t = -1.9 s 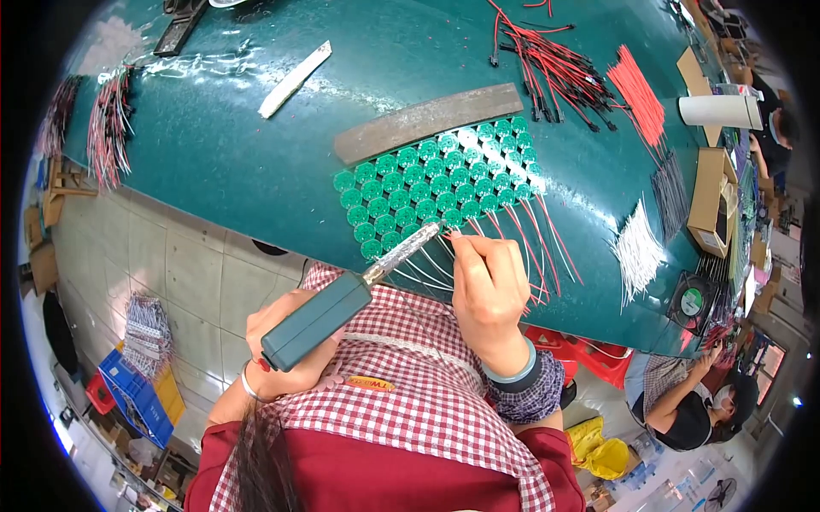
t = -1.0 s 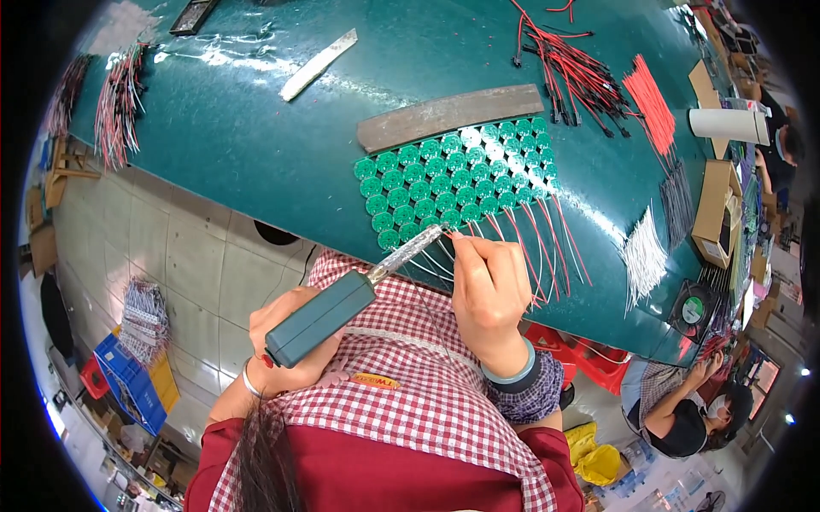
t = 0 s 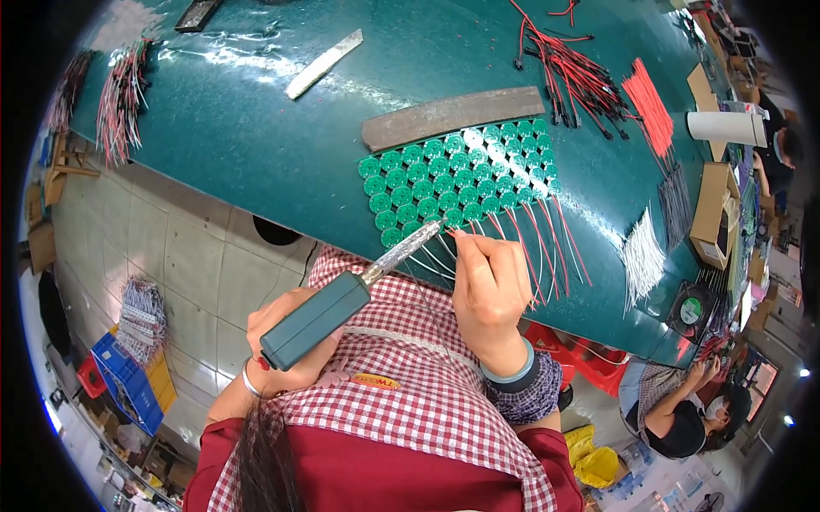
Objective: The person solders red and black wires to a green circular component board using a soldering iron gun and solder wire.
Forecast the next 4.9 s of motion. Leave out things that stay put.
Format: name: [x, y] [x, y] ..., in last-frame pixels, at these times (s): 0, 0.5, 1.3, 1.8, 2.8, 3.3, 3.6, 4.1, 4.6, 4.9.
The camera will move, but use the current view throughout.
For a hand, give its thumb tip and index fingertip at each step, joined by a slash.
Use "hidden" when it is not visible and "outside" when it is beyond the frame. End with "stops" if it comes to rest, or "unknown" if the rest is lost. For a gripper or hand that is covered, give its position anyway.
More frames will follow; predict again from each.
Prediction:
dark teal soldering iron gun: [338, 305] [330, 305] [335, 310] [322, 313] [317, 318] [323, 316] [306, 320] stops
thin red wire: hidden [445, 242] [434, 240] [432, 240] [418, 245] [418, 245] [418, 245] hidden hidden hidden
left hand: [334, 326]/[332, 302] [331, 327]/[327, 301] [328, 330]/[322, 307] [322, 335]/[317, 311] [313, 340]/[308, 318] [314, 340]/[309, 319] [309, 345]/[300, 324] [307, 345]/[297, 323] [305, 348]/[297, 330] [308, 347]/[299, 335]
right hand: [464, 250]/[464, 232] [458, 254]/[458, 239] [446, 258]/[444, 237] [446, 256]/[443, 238] [431, 263]/[424, 246] [431, 262]/[424, 244] [431, 263]/[425, 244] [425, 264]/[423, 253] [413, 267]/[412, 256] [412, 266]/[412, 258]

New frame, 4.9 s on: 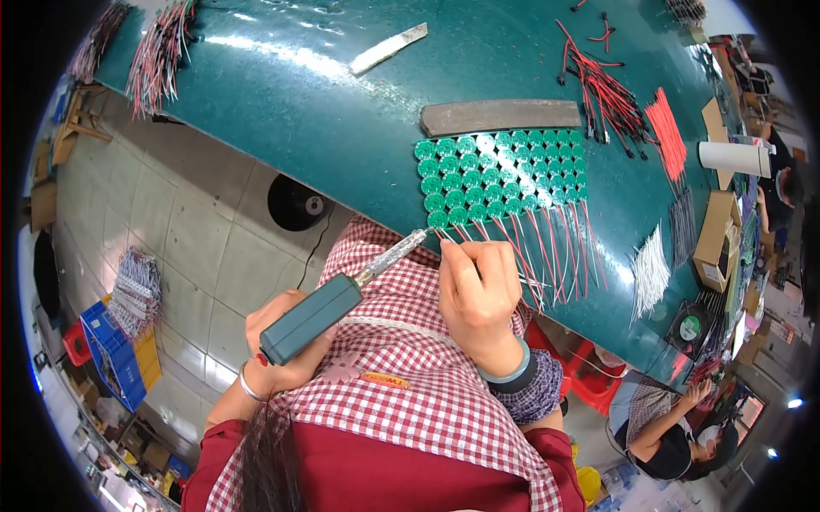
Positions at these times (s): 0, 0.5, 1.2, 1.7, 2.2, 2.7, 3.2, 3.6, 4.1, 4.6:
dark teal soldering iron gun: [333, 303] [324, 305] [313, 301] [323, 255] [373, 211] [434, 200] [473, 220] [490, 223] [493, 228] [485, 226]
thin red wire: [443, 241] [441, 239] [441, 237] [435, 243] [453, 274] [453, 274] hidden hidden hidden hidden
red and black connector wire: hidden hidden hidden hidden [603, 129] [604, 185] [565, 221] [560, 217] stops
left hand: [330, 326]/[323, 312] [322, 329]/[319, 314] [320, 328]/[314, 310] [327, 299]/[321, 262] [373, 266]/[375, 219] [429, 242]/[438, 202] [463, 256]/[471, 221] [476, 250]/[485, 224] [474, 254]/[482, 234] [473, 256]/[480, 229]
right hand: [448, 253]/[451, 244] [447, 253]/[451, 244] [447, 250]/[451, 241] [446, 256]/[451, 245] [607, 132]/[614, 133] [610, 181]/[615, 170] [575, 213]/[585, 203] stops

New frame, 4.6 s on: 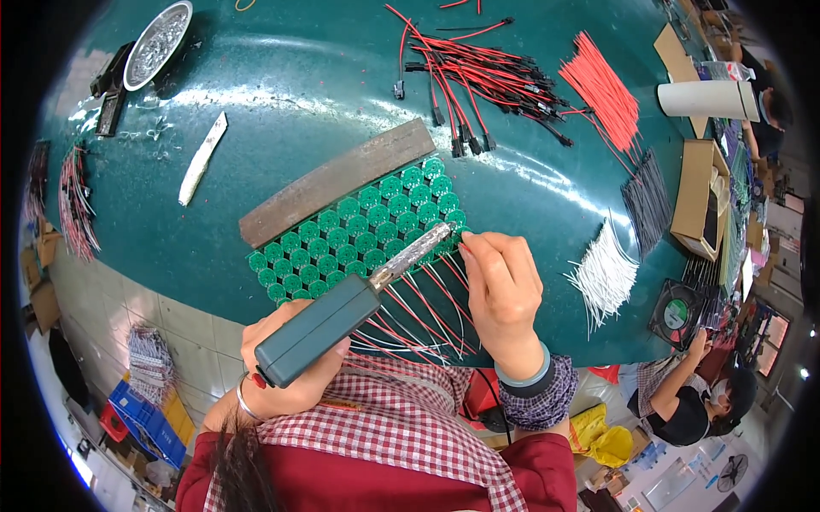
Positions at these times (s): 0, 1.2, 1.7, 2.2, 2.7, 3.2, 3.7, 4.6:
dark teal soldering iron gun: [345, 310] [358, 313] [330, 304] [320, 294] [321, 299] [322, 304] [340, 318] [333, 317]
red and black connector wire: [464, 244] [461, 246] [470, 252] [490, 263] [490, 263] hidden hidden hidden
red and black connector wire: hidden hidden hidden [527, 128] [519, 147] [464, 247] [460, 262] [457, 263]
left hand: [340, 342]/[336, 319] [342, 346]/[335, 331] [327, 346]/[326, 318] [322, 338]/[317, 309] unknown
right hand: [471, 251]/[471, 234] [469, 255]/[471, 242] [480, 247]/[481, 234] [537, 138]/[543, 135] [526, 150]/[532, 145] [466, 246]/[469, 238] [454, 255]/[456, 250] [450, 258]/[455, 253]

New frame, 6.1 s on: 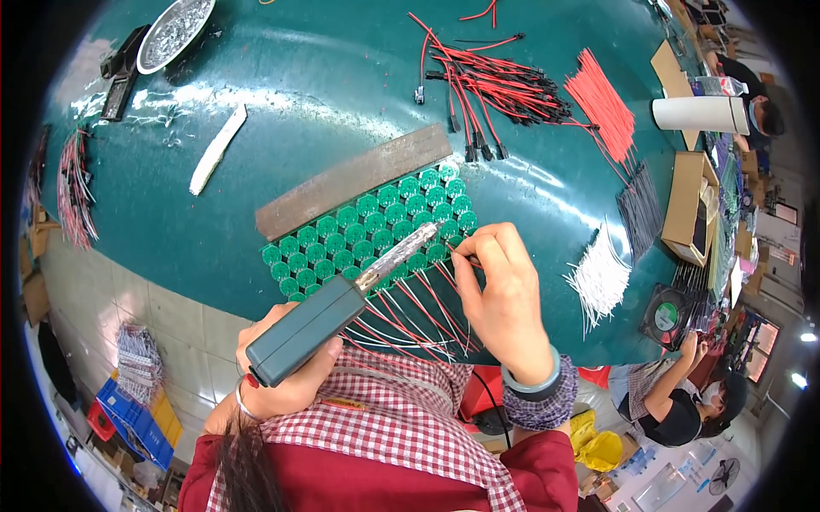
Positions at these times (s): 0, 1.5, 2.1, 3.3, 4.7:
dark teal soldering iron gun: [334, 308] [331, 321] [335, 327] [339, 329] [317, 317]
red and black connector wire: hidden [442, 257] [439, 260] [439, 258] [465, 276]
left hand: [333, 342]/[324, 317] [326, 348]/[318, 328] [328, 353]/[323, 339] [328, 353]/[324, 328] [322, 348]/[311, 324]
right hand: [466, 255]/[473, 250] [453, 265]/[450, 255] [451, 269]/[447, 258] [449, 265]/[449, 252] [500, 143]/[511, 139]

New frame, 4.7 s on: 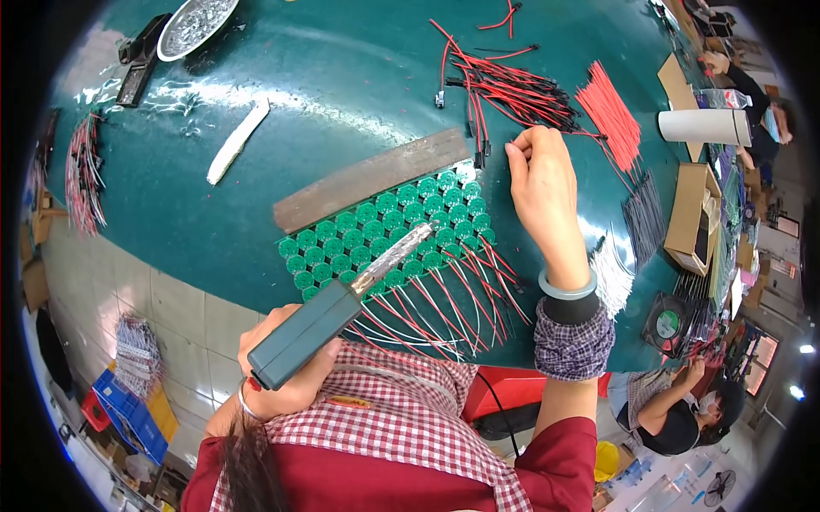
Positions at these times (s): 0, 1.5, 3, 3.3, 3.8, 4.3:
dark teal soldering iron gun: [331, 311] [332, 332] [328, 331] [320, 319] stops
red and black connector wire: [512, 148] [435, 263] [437, 262] [463, 281] stops
red and black connector wire: hidden hidden hidden hidden [557, 130] [521, 145]
left hand: [333, 343]/[324, 318] [326, 358]/[325, 334] [326, 355]/[323, 340] [320, 351]/[314, 328] stops
right hand: [512, 149]/[522, 146] [448, 272]/[440, 260] [444, 274]/[442, 259] [502, 232]/[497, 223] [565, 135]/[569, 131] [543, 179]/[556, 172]

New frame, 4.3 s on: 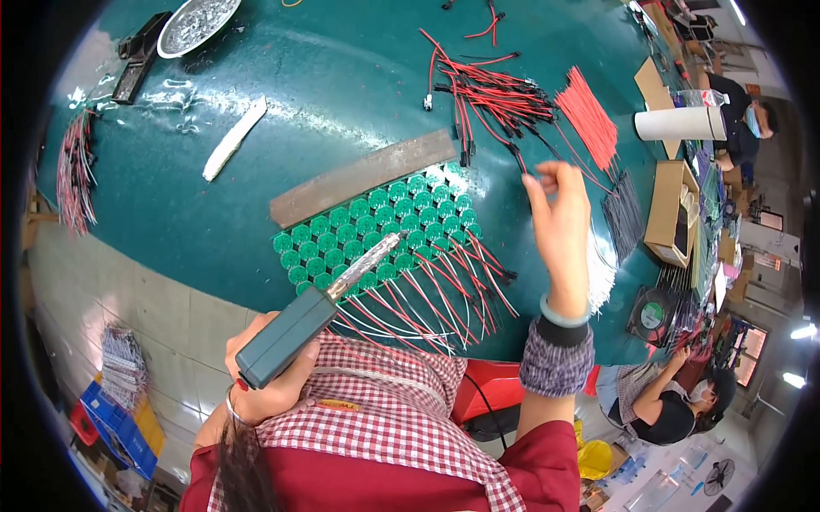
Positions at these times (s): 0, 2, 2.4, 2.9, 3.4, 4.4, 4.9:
dark teal soldering iron gun: [313, 314] [317, 339] [312, 339] [300, 324] [301, 322] [306, 344] [307, 347]
red and black connector wire: [510, 148] [414, 267] [412, 266] [442, 283] [442, 283] hidden hidden
red and black connector wire: hidden [555, 157] [555, 157] [555, 157] [548, 168] [388, 281] [389, 282]
left hand: [309, 347]/[304, 326] [309, 363]/[306, 348] [310, 362]/[305, 346] [299, 360]/[293, 338] [299, 357]/[294, 334] [302, 367]/[294, 348] [301, 368]/[296, 348]
right hand: [531, 180]/[544, 174] [421, 276]/[418, 263] [420, 275]/[417, 262] [522, 191]/[523, 184] [543, 171]/[548, 169] [409, 282]/[404, 272] [409, 286]/[403, 272]

